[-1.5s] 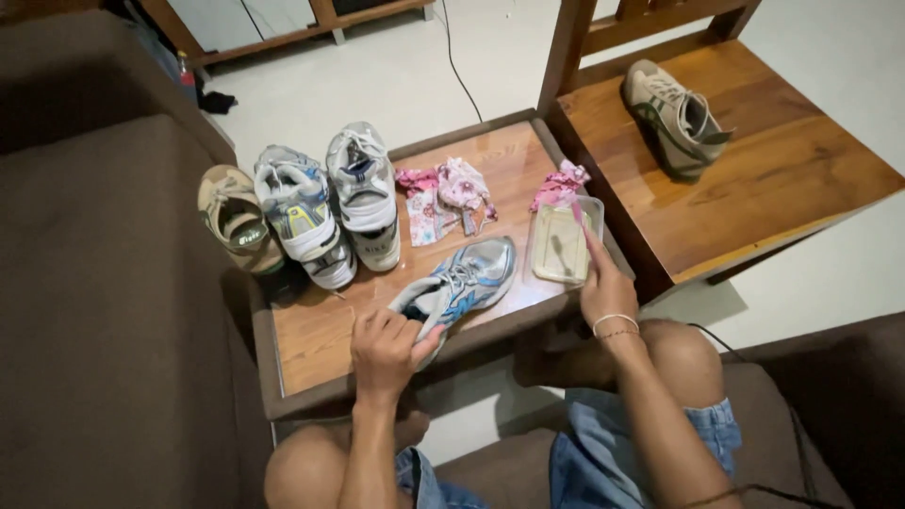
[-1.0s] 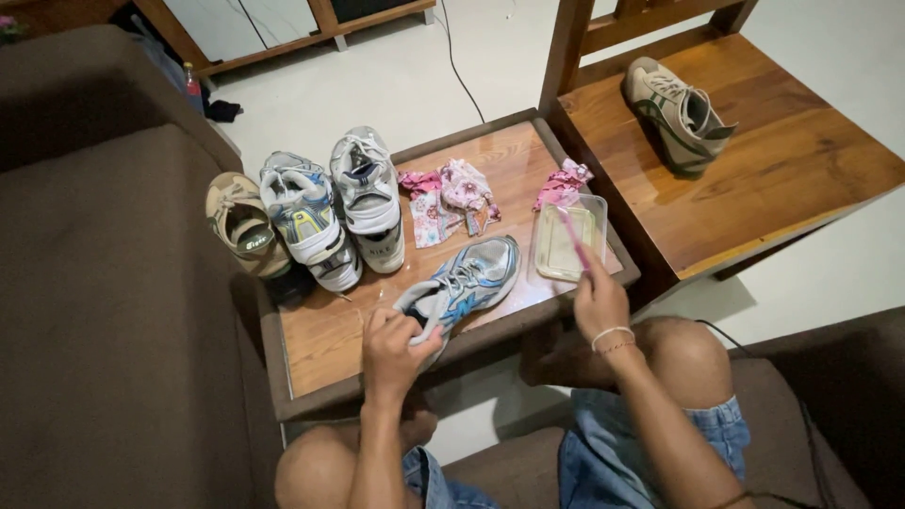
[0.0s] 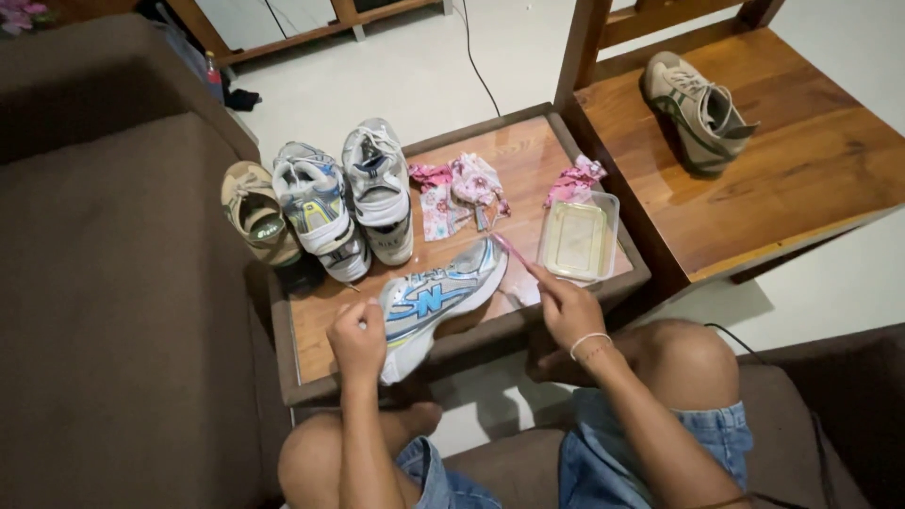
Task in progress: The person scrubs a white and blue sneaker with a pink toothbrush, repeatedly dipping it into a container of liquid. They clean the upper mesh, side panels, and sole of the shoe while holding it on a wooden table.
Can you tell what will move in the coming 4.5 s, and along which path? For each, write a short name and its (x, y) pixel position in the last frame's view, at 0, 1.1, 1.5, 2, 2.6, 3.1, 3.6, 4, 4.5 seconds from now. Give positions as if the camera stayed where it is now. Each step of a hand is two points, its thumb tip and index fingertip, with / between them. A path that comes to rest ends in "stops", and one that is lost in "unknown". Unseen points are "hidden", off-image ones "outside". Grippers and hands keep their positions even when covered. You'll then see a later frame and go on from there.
pink toothbrush: (520, 259) (495, 305) (453, 330) (466, 290) (510, 276) (475, 305) (555, 265) (589, 247) (517, 268)
left hand: (370, 303)/(370, 330) (363, 296)/(373, 307) (357, 303)/(378, 314) (342, 307)/(379, 321) (347, 308)/(382, 322) (348, 307)/(382, 324) (374, 305)/(390, 339) (401, 311)/(394, 298) (391, 316)/(391, 305)
right hand: (546, 295)/(529, 265) (511, 329)/(495, 314) (484, 354)/(460, 340) (500, 317)/(478, 300) (523, 299)/(514, 291) (506, 331)/(492, 323) (561, 283)/(550, 258) (602, 282)/(592, 256) (535, 299)/(526, 281)

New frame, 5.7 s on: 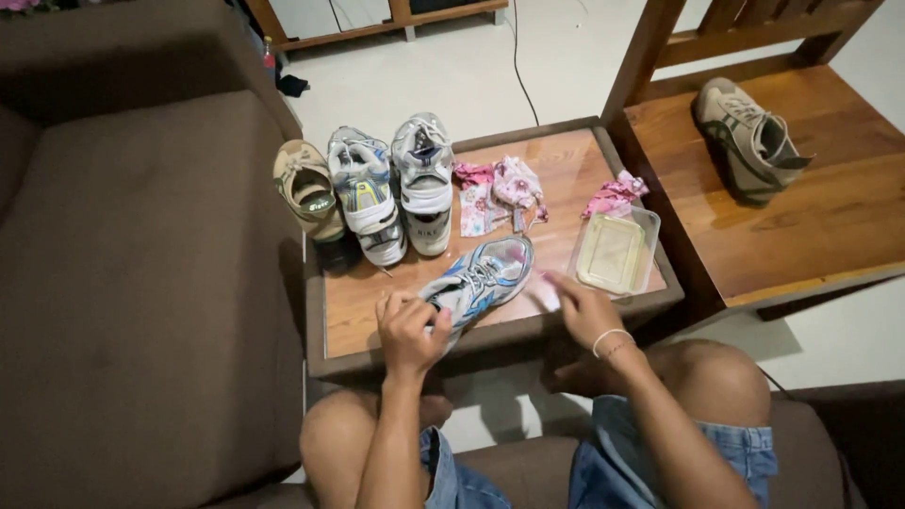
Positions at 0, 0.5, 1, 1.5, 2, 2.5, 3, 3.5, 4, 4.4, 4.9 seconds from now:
pink toothbrush: (537, 270) (512, 303) (538, 275) (516, 299) (552, 272) (528, 306) (625, 263) (555, 279) (560, 274) (553, 282) (529, 288)
left hand: (449, 307)/(431, 329) (413, 286)/(416, 323) (402, 282)/(410, 307) stops
right hand: (562, 296)/(544, 276) (540, 340)/(521, 310) (565, 316)/(548, 284) (549, 334)/(531, 310) (570, 310)/(558, 285) (567, 331)/(547, 316) (633, 299)/(627, 270) (570, 308)/(559, 291) (580, 306)/(565, 285) (573, 320)/(562, 298) (549, 321)/(538, 293)

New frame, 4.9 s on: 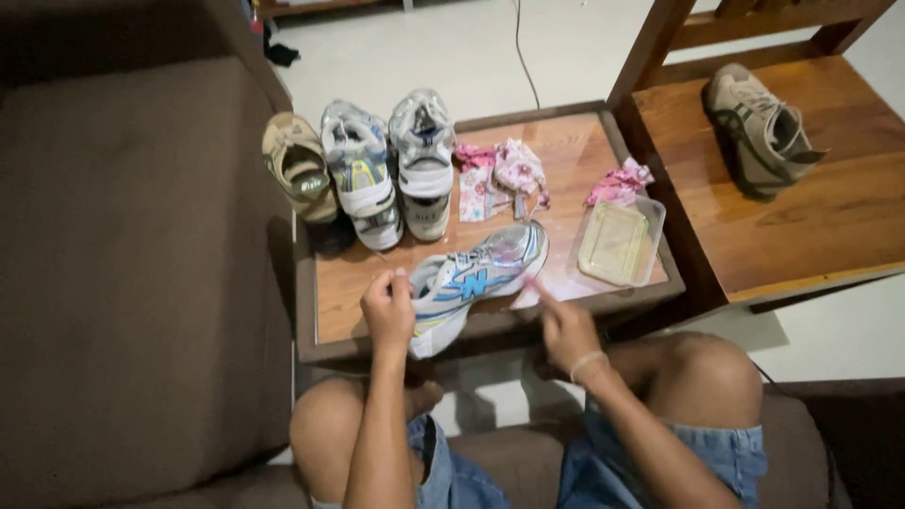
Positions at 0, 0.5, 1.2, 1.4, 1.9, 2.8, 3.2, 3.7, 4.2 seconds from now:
white and blue sneaker: (471, 281) (472, 278) (471, 281) (472, 279) (474, 280) (481, 297) (476, 289) stops
pink toothbrush: (527, 279) (487, 303) (527, 275) (488, 308) (527, 281) (617, 249) (531, 276) (562, 251) (542, 273)
left hand: (399, 270)/(404, 295) (400, 270)/(405, 294) (400, 271)/(406, 295) (401, 271)/(407, 294) (401, 272)/(408, 297) (442, 310)/(419, 285) (422, 293)/(423, 292) (457, 283)/(461, 294) (436, 290)/(423, 268)
right hand: (547, 313)/(537, 284) (520, 338)/(497, 308) (549, 314)/(534, 283) (517, 334)/(494, 312) (548, 318)/(534, 295) (627, 291)/(620, 257) (563, 312)/(541, 280) (582, 291)/(571, 261) (562, 306)/(548, 283)

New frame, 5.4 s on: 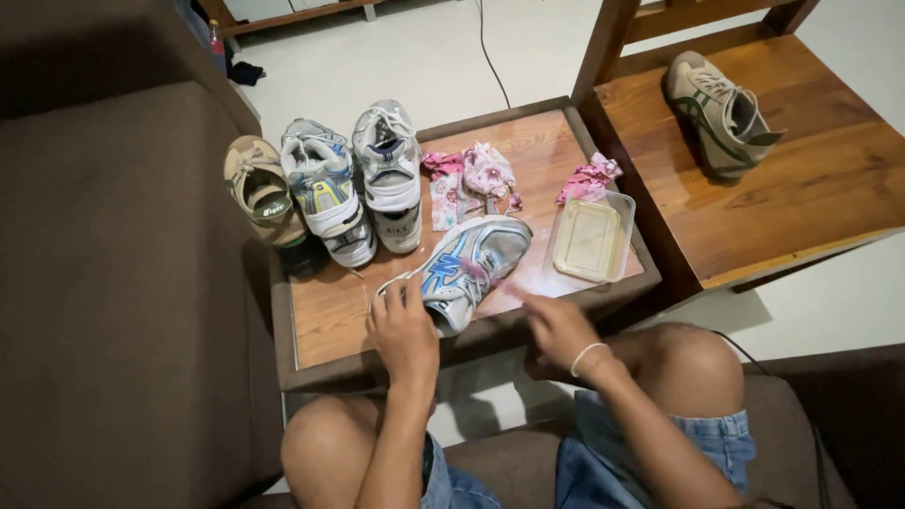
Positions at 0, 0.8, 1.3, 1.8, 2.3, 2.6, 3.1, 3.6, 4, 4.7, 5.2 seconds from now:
pink toothbrush: (501, 284) (512, 265) (489, 287) (504, 254) (491, 278) (489, 277) (476, 288) (533, 244) (531, 257) (509, 287) (496, 260)
right hand: (532, 316)/(516, 297) (538, 298)/(517, 272) (517, 307)/(495, 287) (534, 290)/(514, 260) (520, 299)/(495, 280) (520, 300)/(496, 281) (512, 313)/(484, 292) (554, 281)/(538, 252) (549, 287)/(533, 260) (531, 307)/(513, 294) (525, 294)/(508, 271)

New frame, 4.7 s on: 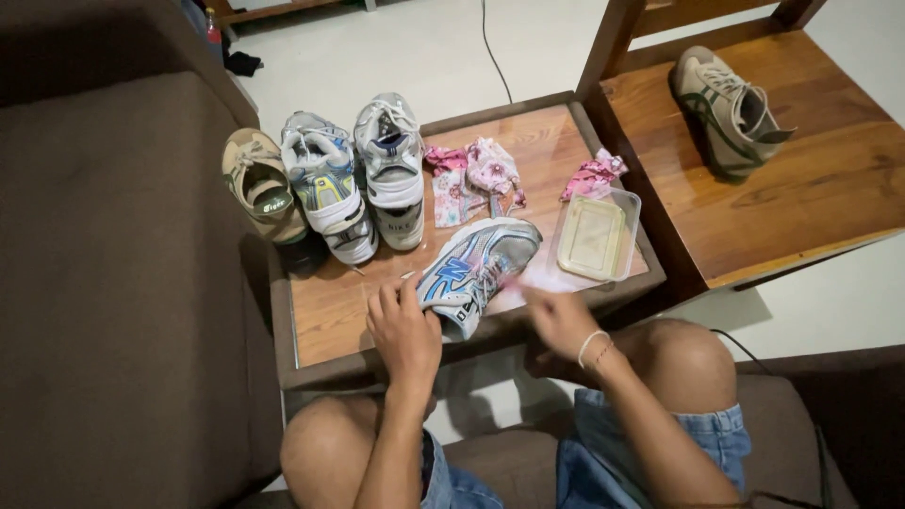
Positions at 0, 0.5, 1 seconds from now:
pink toothbrush: (512, 286) (500, 259) (488, 290)
right hand: (535, 306)/(516, 293) (529, 294)/(511, 270) (516, 306)/(496, 288)

